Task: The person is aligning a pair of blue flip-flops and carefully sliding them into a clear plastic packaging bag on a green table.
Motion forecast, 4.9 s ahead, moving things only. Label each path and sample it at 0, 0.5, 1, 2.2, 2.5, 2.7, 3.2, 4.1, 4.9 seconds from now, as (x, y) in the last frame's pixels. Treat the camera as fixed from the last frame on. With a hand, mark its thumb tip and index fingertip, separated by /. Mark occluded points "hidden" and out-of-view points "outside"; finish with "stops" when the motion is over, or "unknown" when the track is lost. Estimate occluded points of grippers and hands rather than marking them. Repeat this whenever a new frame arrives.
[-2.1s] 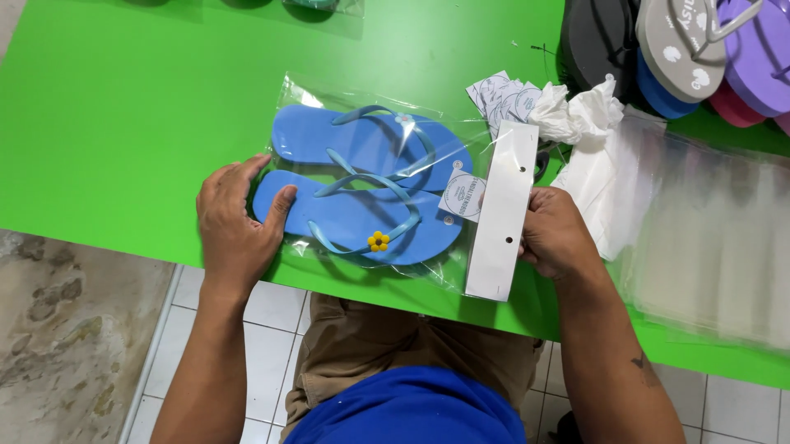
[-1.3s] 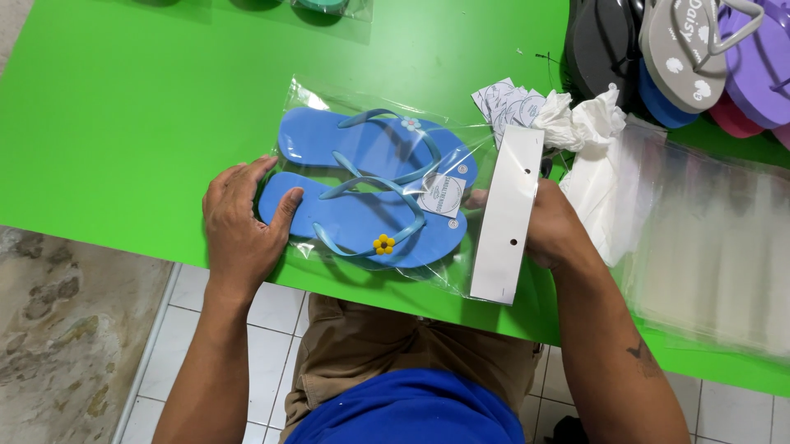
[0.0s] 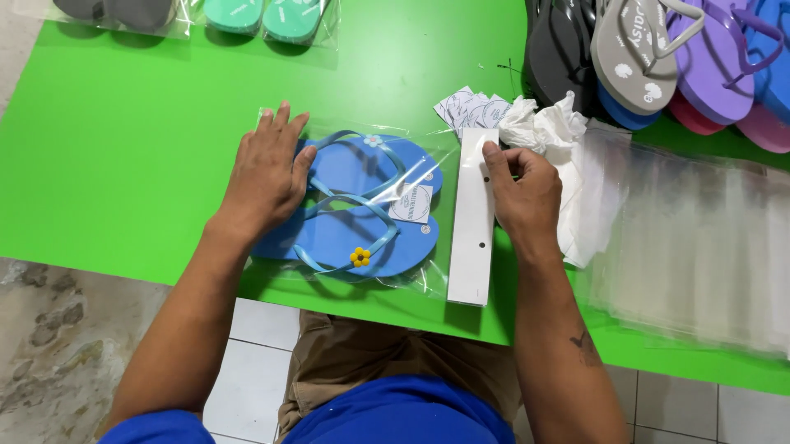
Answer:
blue flip-flops in clear plastic bag with white header: (368, 207) (374, 209) (379, 208) (397, 216) (401, 216) (401, 218) (398, 217) (400, 214) (397, 201)
small square printed paper label: (411, 202) (417, 203) (420, 201) (407, 171) (409, 172) (409, 172) (407, 172) (410, 169) (401, 153)
left hand: (312, 151)/(304, 118) (342, 123)/(324, 85) (477, 135)/(468, 141) (375, 110)/(371, 122) (392, 130)/(384, 119) (381, 117)/(378, 120) (361, 99)/(365, 126) (354, 102)/(355, 123) (335, 94)/(346, 109)
right hand: (489, 143)/(490, 171) (490, 147)/(495, 167) (494, 141)/(496, 153) (467, 138)/(484, 135) (468, 138)/(480, 133) (470, 140)/(480, 138) (506, 133)/(494, 149) (511, 130)/(497, 144) (511, 129)/(475, 141)

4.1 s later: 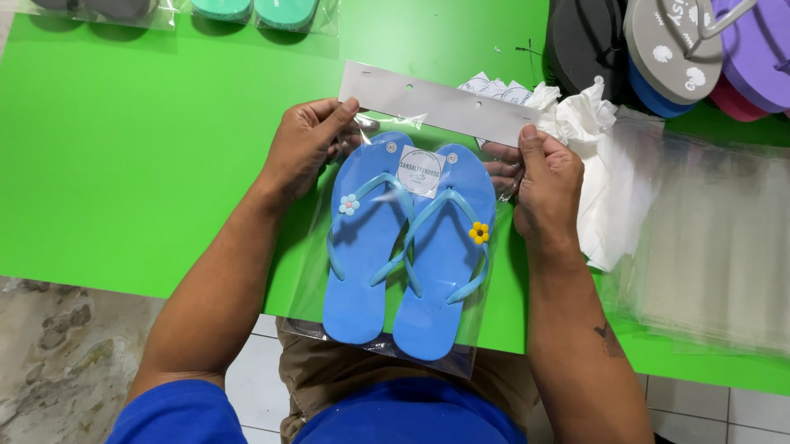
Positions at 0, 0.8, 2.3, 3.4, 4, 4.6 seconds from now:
blue flip-flops in clear plastic bag with white header: (410, 220) (406, 205) (377, 156) (364, 167) (322, 90) outside
small square printed paper label: (420, 170) (409, 153) (366, 99) (359, 111) (323, 3) hidden
left hand: (357, 99)/(358, 122) (336, 91)/(348, 106) (247, 139)/(307, 162) (365, 243)/(366, 243) (317, 184)/(307, 178) outside
right hand: (530, 126)/(514, 141) (531, 126)/(489, 138) (429, 219)/(426, 189) (401, 218)/(407, 204) (468, 165)/(420, 183) (461, 173)/(420, 186)

